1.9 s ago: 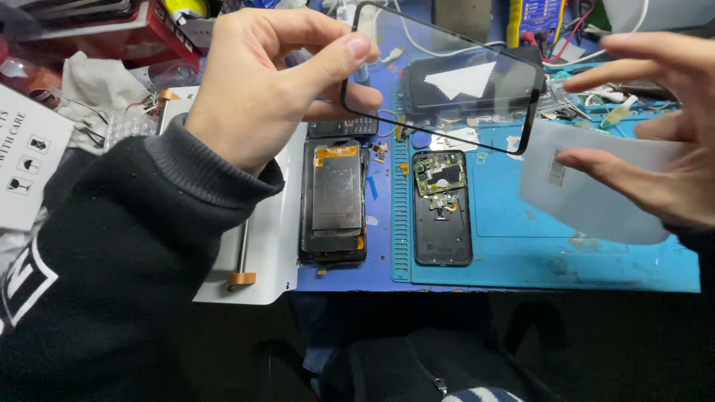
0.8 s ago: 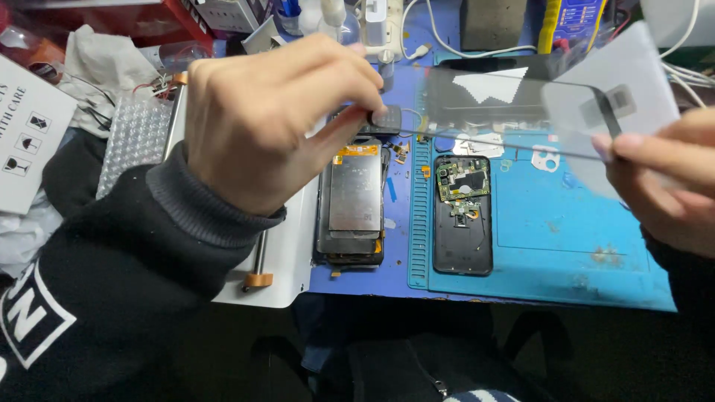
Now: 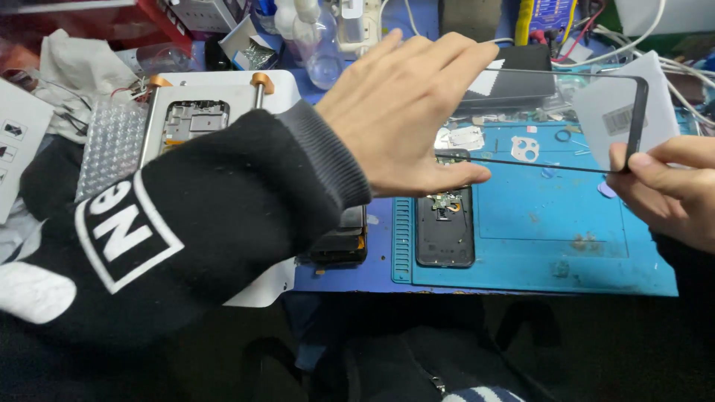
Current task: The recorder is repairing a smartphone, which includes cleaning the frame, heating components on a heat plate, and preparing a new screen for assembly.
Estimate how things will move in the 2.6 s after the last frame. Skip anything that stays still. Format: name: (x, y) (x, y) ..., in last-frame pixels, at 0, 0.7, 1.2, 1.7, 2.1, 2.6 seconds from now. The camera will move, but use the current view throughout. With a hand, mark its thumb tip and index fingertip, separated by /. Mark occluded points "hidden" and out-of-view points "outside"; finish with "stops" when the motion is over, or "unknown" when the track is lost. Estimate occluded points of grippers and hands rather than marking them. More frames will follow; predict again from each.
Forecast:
black-bordered screen glass: (534, 118) (491, 59) (494, 71) (481, 69) stops
white sleeve with barcode: (628, 117) (691, 153) (698, 153) (641, 179) (464, 242) (378, 269)
left hand: (473, 173)/(481, 53) (461, 81)/(455, 19) (465, 105)/(466, 39) (439, 28)/outside (411, 363)/(360, 234) (333, 278)/(334, 243)
right hand: (614, 174)/(645, 149) (702, 154)/(697, 157) outside/(710, 154) outside (550, 210)/(573, 216) (419, 270)/(419, 256)

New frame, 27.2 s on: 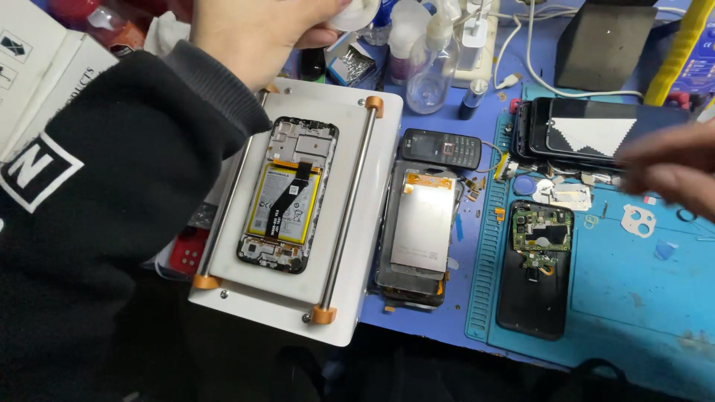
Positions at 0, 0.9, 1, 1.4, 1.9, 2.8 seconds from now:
small round translucent plastic container: (352, 12) (358, 1) outside (346, 18) (385, 58) (453, 147)
left hand: (328, 2)/outside outside outside (318, 11)/(328, 4) (367, 59)/(360, 52) (443, 130)/(449, 99)

